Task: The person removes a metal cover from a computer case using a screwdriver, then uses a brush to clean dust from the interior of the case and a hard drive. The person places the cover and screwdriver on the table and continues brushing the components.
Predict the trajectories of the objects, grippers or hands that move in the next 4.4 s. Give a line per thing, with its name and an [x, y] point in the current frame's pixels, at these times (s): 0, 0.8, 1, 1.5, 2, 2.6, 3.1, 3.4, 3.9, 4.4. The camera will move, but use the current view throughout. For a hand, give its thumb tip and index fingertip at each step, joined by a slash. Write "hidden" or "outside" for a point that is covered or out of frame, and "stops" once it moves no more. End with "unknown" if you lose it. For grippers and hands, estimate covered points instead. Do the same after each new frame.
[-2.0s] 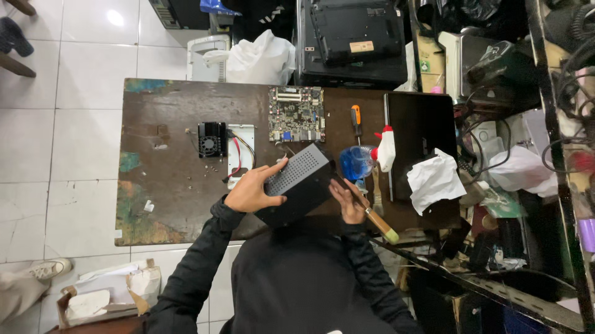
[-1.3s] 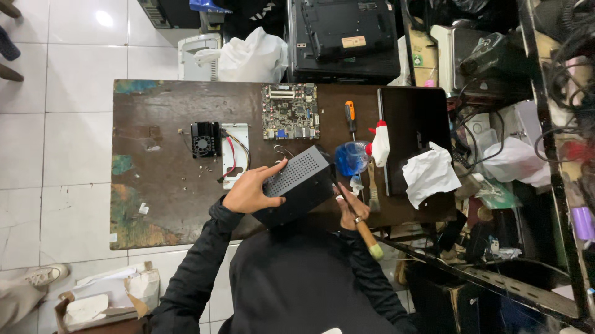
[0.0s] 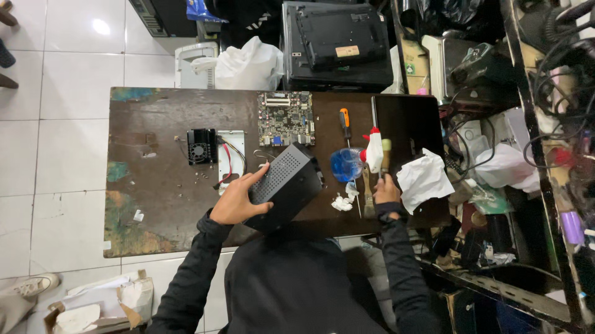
black metal computer case: [284, 188] [287, 190] [292, 191] [295, 192] [294, 195] [282, 186] [297, 193] [284, 211] [297, 208] [302, 207]
orange and black screwdriver: [346, 130] [346, 130] [346, 130] [356, 126] [448, 132] [298, 227] [317, 224] [346, 205] [344, 205] [346, 197]
wooden-handled brush with green end: [385, 161] hidden hidden hidden [361, 143] stops
left hand: [270, 214]/[270, 171] [279, 231]/[275, 185] [282, 231]/[278, 186] [286, 231]/[284, 187] [284, 233]/[282, 188] [284, 223]/[265, 178] [303, 230]/[290, 185] [323, 235]/[330, 210] [317, 231]/[324, 214] [264, 205]/[257, 197]
right hand: [381, 181]/[387, 177] [354, 135]/[358, 136] [343, 131]/[352, 132] [346, 131]/[353, 128] [447, 141]/[453, 134] [285, 256]/[301, 231] [288, 246]/[315, 214] [333, 207]/[334, 214] [331, 209]/[334, 215] [337, 200]/[333, 207]

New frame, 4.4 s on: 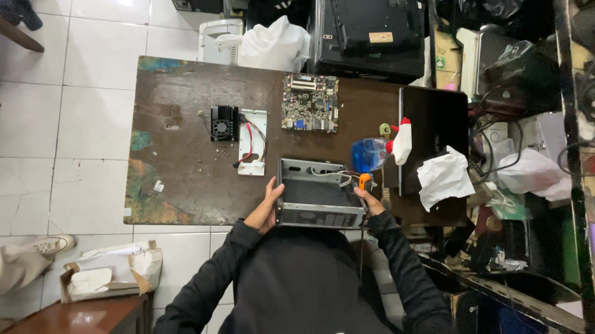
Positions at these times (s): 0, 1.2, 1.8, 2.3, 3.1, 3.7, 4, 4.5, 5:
orange and black screwdriver: [363, 188] [401, 200] [388, 189] [330, 238] [319, 241] [319, 234] [320, 218] [318, 212] [315, 219]
left hand: [283, 189]/[275, 180] [278, 167]/[282, 157] [279, 174]/[284, 167] [279, 175]/[284, 165] [278, 175]/[285, 165] [278, 175]/[285, 164] [281, 180]/[277, 164] [287, 182]/[275, 177] [285, 181]/[274, 180]
right hand: [354, 190]/[349, 197] [381, 201]/[385, 204] [374, 199]/[375, 186] [323, 243]/[321, 236] [309, 243]/[310, 236] [307, 236]/[309, 231] [308, 217]/[308, 215] [306, 212]/[307, 212] [306, 218]/[306, 216]

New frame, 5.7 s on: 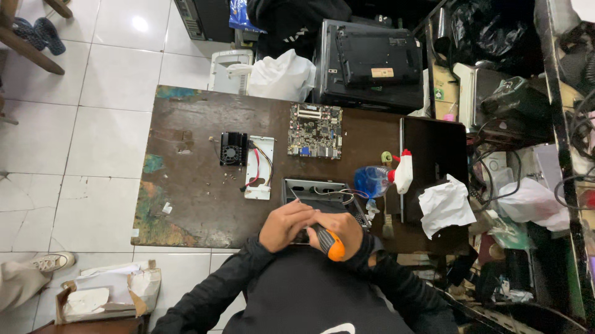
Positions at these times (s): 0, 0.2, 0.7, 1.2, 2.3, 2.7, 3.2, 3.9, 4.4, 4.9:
orange and black screwdriver: [322, 234] [325, 228] [321, 212] [318, 212] [311, 210] [315, 209] [313, 212] stops
left hand: [311, 225]/[317, 220] [314, 221]/[317, 216] [285, 202]/[279, 205] [295, 202]/[282, 197] [293, 200]/[281, 195] [294, 199]/[282, 190] stops
right hand: [307, 232]/[313, 230] [314, 254]/[325, 212] [321, 230]/[332, 215] [324, 233]/[326, 220] [304, 236]/[290, 216] [323, 230]/[323, 218] [317, 235]/[317, 221] [299, 243]/[294, 228] [311, 228]/[319, 217] [301, 247]/[311, 246]

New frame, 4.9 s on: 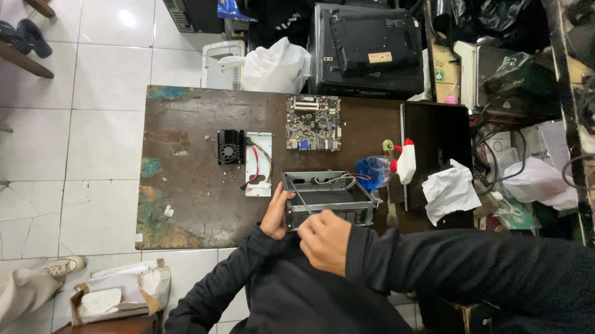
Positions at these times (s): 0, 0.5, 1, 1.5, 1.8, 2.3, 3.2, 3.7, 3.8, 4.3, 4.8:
right hand: [304, 249]/[313, 247] [314, 230]/[312, 213] [300, 252]/[304, 242] [311, 236]/[300, 222] [294, 245]/[283, 234] [291, 254]/[275, 245] [303, 244]/[307, 229] [313, 245]/[296, 246] [298, 279]/[298, 232] [306, 240]/[278, 246] [310, 251]/[296, 222]

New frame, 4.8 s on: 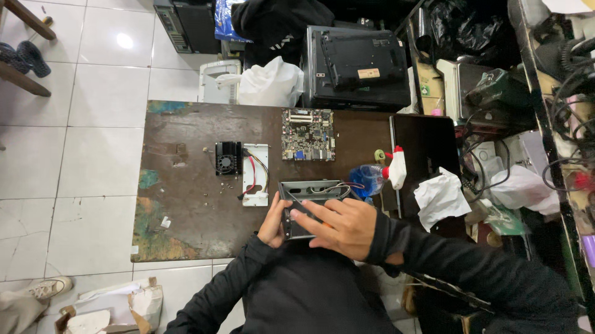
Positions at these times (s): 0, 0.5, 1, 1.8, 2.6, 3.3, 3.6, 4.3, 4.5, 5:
black metal computer case: [319, 208] [323, 209] [322, 216] [322, 223] stops
orange and black screwdriver: [310, 212] [309, 230] [312, 252] [311, 252] [315, 250] [314, 256] [315, 258] [316, 264] [313, 265] [311, 263]
left hand: [293, 205]/[280, 194] [291, 208]/[278, 198] [291, 217]/[280, 200] [285, 217]/[280, 209] [307, 240]/[311, 239] [313, 244]/[314, 244] [313, 244]/[313, 244] [311, 250]/[312, 247] [308, 251]/[310, 248] [305, 248]/[304, 245]
right hand: [309, 248]/[295, 219] [325, 256]/[309, 257] [323, 290]/[322, 287] [313, 287]/[321, 282] [319, 270]/[333, 253] [302, 247]/[307, 240] [308, 251]/[311, 246] [301, 246]/[312, 245] [299, 248]/[302, 239] [304, 286]/[322, 262]

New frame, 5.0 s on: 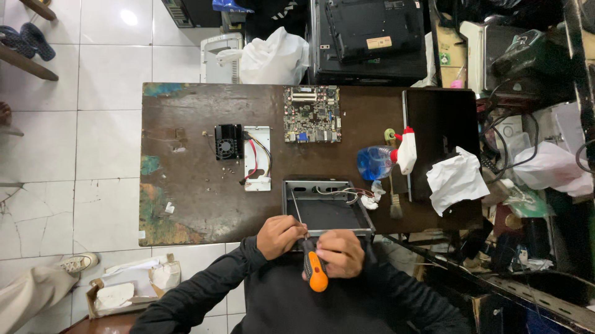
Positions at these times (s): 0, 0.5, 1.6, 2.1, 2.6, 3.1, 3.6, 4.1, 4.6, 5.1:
orange and black screwdriver: [311, 256] [309, 252] [310, 255] [296, 242] [274, 250] [260, 266] [194, 191] [308, 139] [307, 154] [277, 162]
left hand: [305, 240]/[304, 236] [307, 238]/[305, 235] [306, 235]/[315, 225] [298, 226]/[293, 227] [298, 225]/[291, 228] [300, 244]/[288, 243] [221, 211]/[234, 210] [316, 177]/[317, 176] [311, 189]/[311, 196] [275, 197]/[278, 195]
right hand: [302, 282]/[320, 257] [320, 291]/[313, 290] [323, 291]/[311, 275] [330, 218]/[324, 196] [334, 198]/[331, 180] [328, 196]/[318, 183] [336, 177]/[334, 178] [328, 175]/[326, 162] [314, 192]/[316, 190] [316, 206]/[315, 199]

